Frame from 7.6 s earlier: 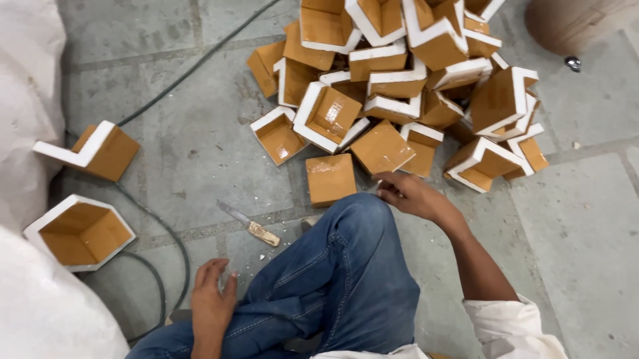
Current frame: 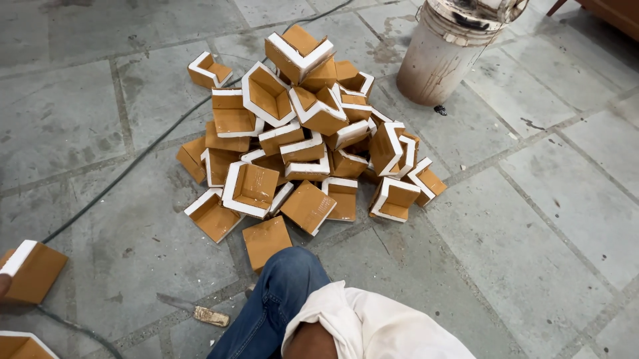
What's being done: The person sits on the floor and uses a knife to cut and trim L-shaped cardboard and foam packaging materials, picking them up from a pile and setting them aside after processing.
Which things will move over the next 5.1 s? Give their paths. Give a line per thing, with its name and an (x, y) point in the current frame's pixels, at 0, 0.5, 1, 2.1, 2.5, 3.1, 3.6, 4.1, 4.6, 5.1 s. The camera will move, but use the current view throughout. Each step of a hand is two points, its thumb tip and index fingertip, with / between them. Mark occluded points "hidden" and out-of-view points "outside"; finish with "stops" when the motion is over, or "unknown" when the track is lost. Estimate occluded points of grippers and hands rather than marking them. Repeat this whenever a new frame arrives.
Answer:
cardboard and foam corner protector: (24, 347) (24, 347) (24, 347) (24, 347) (24, 347) (58, 339) (62, 332) (66, 332) (72, 333) (76, 333)
knife with worn pale handle: (195, 310) (195, 310) (195, 310) (218, 312) (222, 313) (147, 294) (141, 286) (131, 298) (136, 310) (129, 313)

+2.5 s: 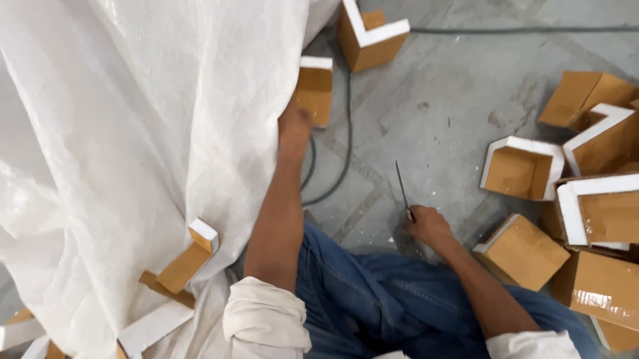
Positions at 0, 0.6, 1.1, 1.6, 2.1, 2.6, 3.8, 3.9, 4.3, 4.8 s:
cardboard and foam corner protector: (313, 92) (324, 98) (331, 98) (332, 99) (333, 104) (333, 105) (334, 106) (335, 106) (335, 106) (323, 120)
knife with worn pale handle: (406, 202) (442, 174) (445, 160) (432, 165) (420, 175) (419, 175) (406, 172) (405, 168) (420, 162) (421, 161)
left hand: (307, 112)/(295, 91) (313, 118)/(292, 104) (320, 121)/(299, 108) (321, 122)/(301, 109) (322, 124)/(302, 111) (321, 126)/(301, 111) (320, 127)/(302, 112) (320, 127)/(302, 113) (320, 128)/(302, 113) (384, 142)/(381, 134)
right hand: (406, 226)/(411, 218) (424, 198)/(421, 184) (446, 189)/(430, 168) (494, 181)/(418, 163) (520, 196)/(433, 156) (486, 186)/(427, 158) (428, 194)/(403, 172) (421, 193)/(396, 180) (429, 191)/(413, 175) (415, 215)/(463, 147)

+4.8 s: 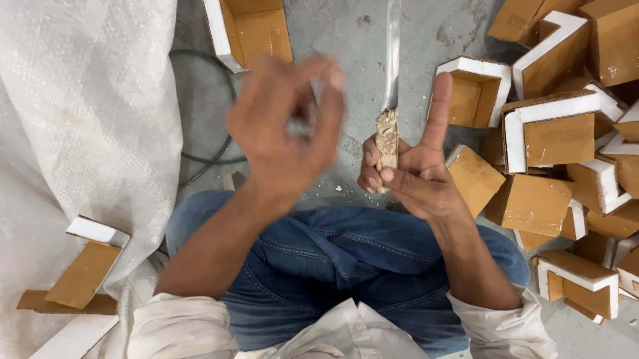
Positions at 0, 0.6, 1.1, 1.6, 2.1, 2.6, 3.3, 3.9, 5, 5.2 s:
cardboard and foam corner protector: (250, 32) (250, 32) (250, 32) (250, 32) (250, 32) (250, 32) (250, 32) (267, 37) (353, 82) (356, 80)
knife with worn pale handle: (389, 105) (392, 100) (387, 103) (387, 105) (385, 105) (385, 106) (385, 107) (391, 95) (373, 94) (373, 92)
left hand: (343, 82)/(339, 70) (412, 158)/(413, 151) (403, 157)/(409, 150) (402, 155)/(407, 152) (396, 156)/(406, 152) (398, 157)/(404, 154) (399, 160)/(403, 154) (260, 14)/(241, 12) (344, 86)/(296, 46) (347, 85)/(323, 39)
right hand: (383, 177)/(441, 82) (382, 187)/(435, 100) (380, 189)/(427, 96) (379, 189)/(424, 97) (377, 191)/(422, 97) (377, 191)/(420, 98) (374, 193)/(417, 102) (383, 129)/(376, 118) (385, 108)/(369, 128) (383, 107)/(369, 130)

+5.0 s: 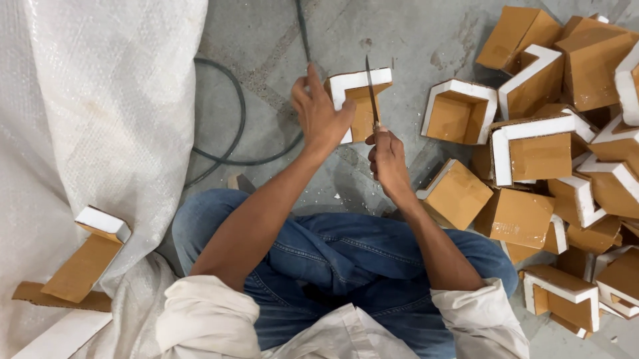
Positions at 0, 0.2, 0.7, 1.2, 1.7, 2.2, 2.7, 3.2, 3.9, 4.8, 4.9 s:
knife with worn pale handle: (375, 114) (375, 112) (373, 115) (373, 115) (372, 108) (365, 93) (366, 110) (366, 102) (368, 125) stops
left hand: (349, 105)/(311, 65) (351, 104)/(335, 62) (353, 105)/(339, 69) (353, 104)/(340, 70) (352, 105)/(342, 71) (350, 104)/(341, 71) (345, 103)/(340, 70) (345, 103)/(345, 73) (348, 106)/(350, 77) stops
right hand: (385, 127)/(368, 145) (384, 126)/(368, 146) (381, 128)/(368, 148) (381, 128)/(368, 148) (378, 118)/(369, 137) (366, 102)/(363, 113) (368, 121)/(363, 138) (368, 108)/(359, 126) (369, 131)/(365, 142) (372, 125)/(363, 150) (372, 125)/(364, 149)

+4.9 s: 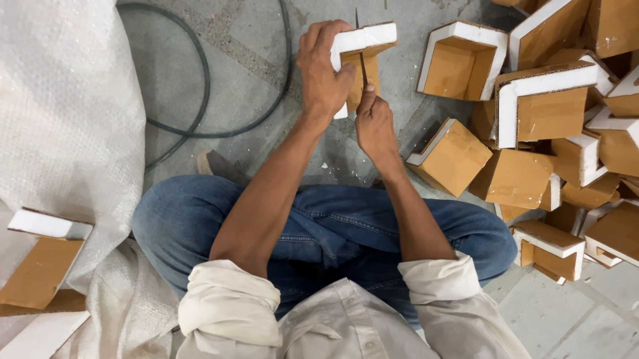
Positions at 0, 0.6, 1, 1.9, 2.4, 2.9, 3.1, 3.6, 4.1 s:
cardboard and foam corner protector: (359, 64) (362, 62) (364, 67) (362, 74) (351, 83) (356, 65) (364, 78) (360, 77) (358, 73)
knife with worn pale handle: (364, 80) (359, 66) (361, 80) (359, 103) (397, 132) (382, 129) (379, 129) (381, 127) (376, 120)
left hand: (342, 66)/(346, 26) (341, 63)/(346, 29) (344, 64)/(353, 30) (344, 60)/(352, 33) (322, 33)/(294, 3) (340, 103)/(348, 85) (342, 121)/(351, 110) (347, 123)/(351, 111) (347, 118)/(351, 99)
right hand: (369, 82)/(359, 110) (361, 75)/(350, 95) (367, 83)/(355, 106) (364, 115)/(356, 142) (406, 143)/(385, 170) (389, 141)/(374, 170) (387, 138)/(374, 165) (388, 140)/(374, 166) (384, 134)/(371, 156)

